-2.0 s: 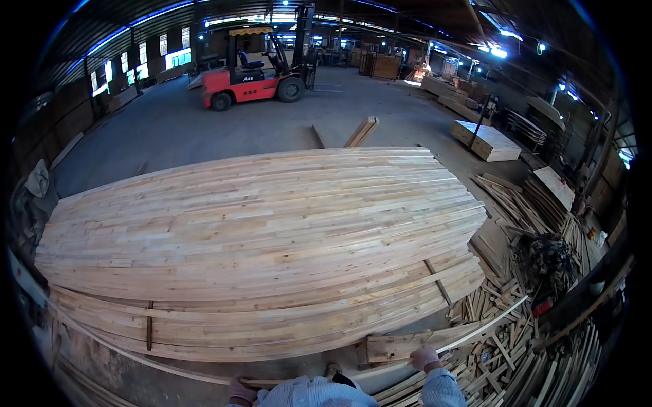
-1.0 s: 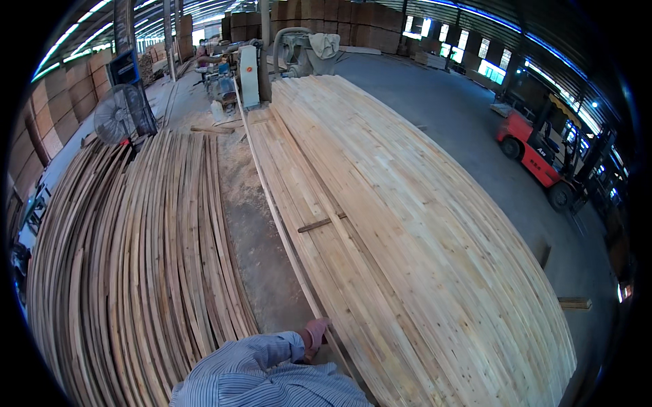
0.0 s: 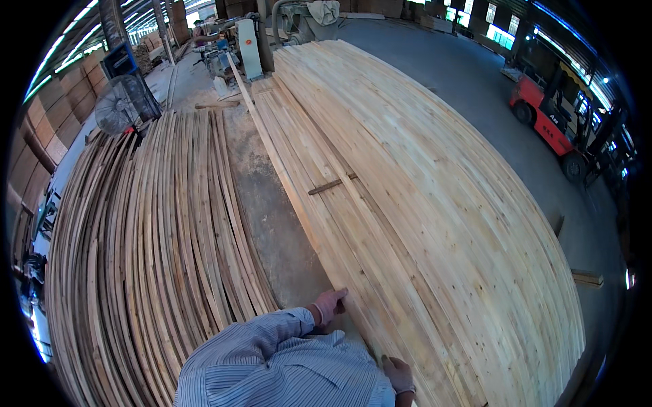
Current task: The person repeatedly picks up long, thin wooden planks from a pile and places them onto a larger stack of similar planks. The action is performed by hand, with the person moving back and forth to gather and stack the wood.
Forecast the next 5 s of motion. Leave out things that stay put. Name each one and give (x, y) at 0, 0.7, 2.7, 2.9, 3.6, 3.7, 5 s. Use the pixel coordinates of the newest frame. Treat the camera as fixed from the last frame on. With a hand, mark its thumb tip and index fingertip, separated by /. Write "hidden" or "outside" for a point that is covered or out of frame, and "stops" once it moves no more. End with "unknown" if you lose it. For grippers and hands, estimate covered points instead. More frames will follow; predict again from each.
long thin wooden plank: (314, 242) (285, 178) (301, 133) (301, 133) (301, 133) (301, 133) hidden
long thin wooden plank: hidden hidden hidden hidden (419, 321) (422, 316) (372, 320)
left hand: (344, 291)/(348, 294) (338, 280)/(347, 283) (318, 241)/(317, 229) (311, 233)/(318, 237) (342, 283)/(340, 293) (348, 285)/(346, 295) (355, 286)/(354, 293)
right hand: (385, 360)/(386, 363) (409, 404)/(414, 403) (380, 346)/(384, 347) (380, 367)/(382, 367) (418, 365)/(425, 365) (427, 358)/(436, 357) (398, 395)/(401, 394)

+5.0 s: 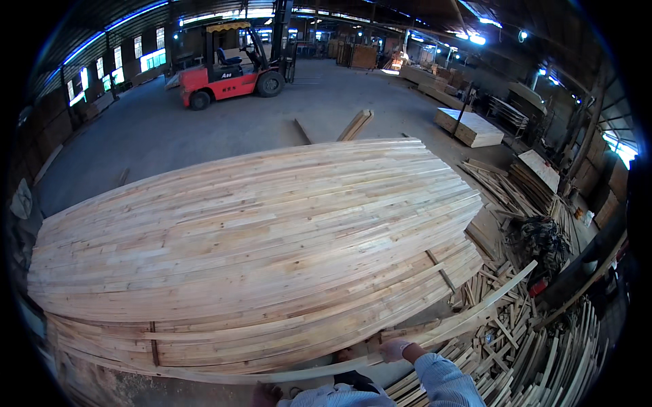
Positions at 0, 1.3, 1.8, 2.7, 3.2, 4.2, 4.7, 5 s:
long thin wooden plank: (295, 374) outside outside outside (155, 396) outside outside (150, 401)
left hand: (257, 379)/(265, 381) (304, 389)/(294, 384) (236, 391)/(242, 387) (258, 391)/(263, 387) (186, 388)/(190, 384) (301, 375)/(308, 373) (293, 381)/(302, 376) (269, 390)/(271, 384)
right hand: (386, 359)/(386, 354) (446, 343)/(443, 336) (410, 349)/(411, 341) (438, 313)/(437, 304) (419, 319)/(420, 310) (420, 314)/(427, 307) (402, 315)/(401, 324) (366, 348)/(362, 338)

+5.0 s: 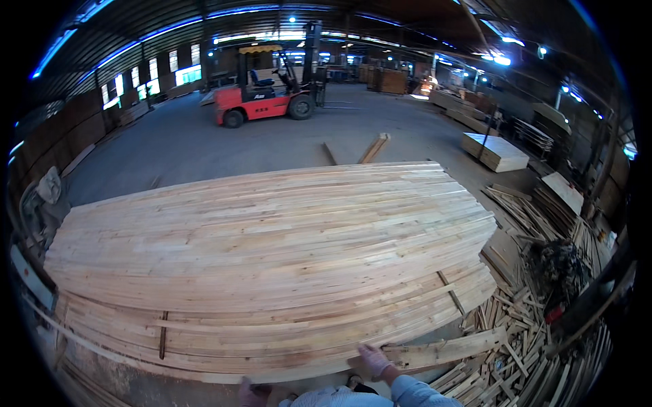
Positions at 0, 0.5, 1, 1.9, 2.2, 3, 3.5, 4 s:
long thin wooden plank: (143, 364) (126, 358) (106, 354) hidden hidden hidden hidden hidden
long thin wooden plank: hidden hidden hidden hidden (307, 328) (312, 329) (288, 355) (223, 369)
left hand: (259, 381)/(262, 376) (242, 378)/(246, 374) (207, 380)/(216, 384) outside (268, 401)/(267, 401) (273, 396)/(272, 401) (268, 379)/(272, 381) (251, 368)/(257, 367)
right hand: (359, 354)/(358, 345) (318, 367)/(320, 364) outside (359, 353)/(366, 355) (352, 333)/(358, 330) (352, 323)/(353, 324) (368, 352)/(370, 347) (361, 366)/(362, 352)

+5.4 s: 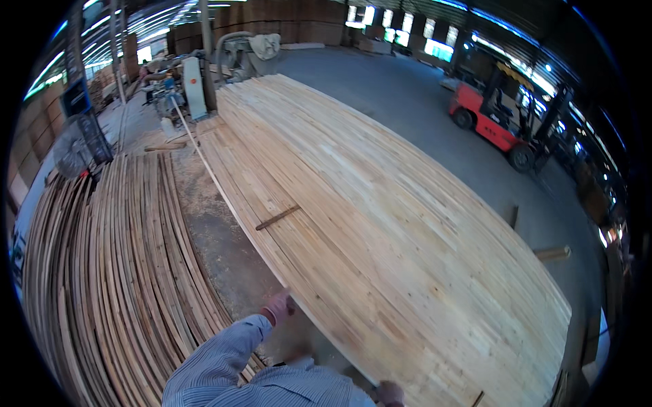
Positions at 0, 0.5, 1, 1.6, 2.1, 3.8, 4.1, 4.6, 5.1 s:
long thin wooden plank: (292, 296) (304, 319) (291, 301) (274, 288) (258, 256) (223, 194) (198, 139) stops
left hand: (288, 294)/(292, 294) (281, 294)/(299, 299) (270, 278)/(286, 284) (273, 287)/(292, 290) (271, 267)/(286, 275) (249, 268)/(264, 275) (261, 292)/(275, 299) (266, 297)/(279, 300) (287, 248)/(294, 253)
right hand: (373, 385)/(377, 383) (365, 385)/(375, 373) (399, 406)/(407, 401) outside outside (361, 399)/(358, 403) (389, 372)/(388, 376) (392, 297)/(402, 290) (368, 262)/(382, 248)

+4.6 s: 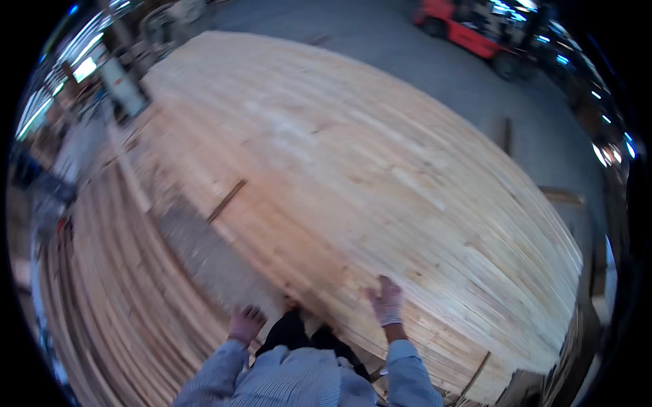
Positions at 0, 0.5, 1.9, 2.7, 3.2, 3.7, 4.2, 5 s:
long thin wooden plank: hidden (300, 210) (253, 184) (246, 170) (282, 196) (270, 224) (243, 228) (190, 243)
left hand: (235, 304)/(248, 304) (242, 240)/(250, 244) (258, 198)/(268, 195) (275, 201)/(279, 210) (259, 206)/(261, 216) (247, 203)/(261, 208) (247, 221)/(256, 226) (199, 237)/(209, 238)
right hand: (370, 289)/(382, 277) (332, 247)/(347, 226) (329, 242)/(349, 227) (341, 238)/(353, 228) (338, 243)/(348, 229) (336, 297)/(352, 281) (380, 344)/(397, 340) (387, 374)/(405, 362)

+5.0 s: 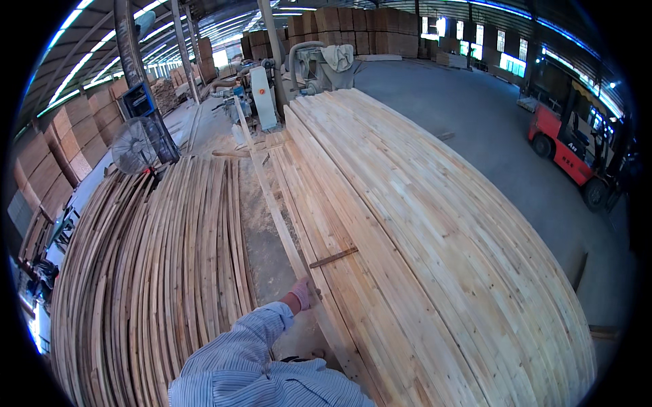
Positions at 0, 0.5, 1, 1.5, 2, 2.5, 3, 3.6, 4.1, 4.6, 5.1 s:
long thin wooden plank: (304, 280) (283, 252) (288, 273) (300, 343) (322, 397) (307, 379) (273, 323) (298, 286) (289, 293) (284, 253) (280, 240)
long thin wooden plank: (372, 226) (372, 226) (372, 226) (372, 226) (372, 226) (372, 226) (372, 226) (372, 226) (372, 226) (372, 226) (458, 362)
left hand: (308, 277)/(315, 282) (283, 259)/(296, 262) (318, 356)/(324, 361) (308, 342)/(321, 353) (298, 335)/(310, 341) (291, 331)/(300, 336) (293, 326)/(299, 338) (295, 297)/(315, 306) (356, 405)/outside (319, 329)/(325, 331) (278, 334)/(279, 334)
right hand: outside outside (321, 374)/(334, 364) outside outside outside outside outside outside outside (457, 378)/(468, 374)

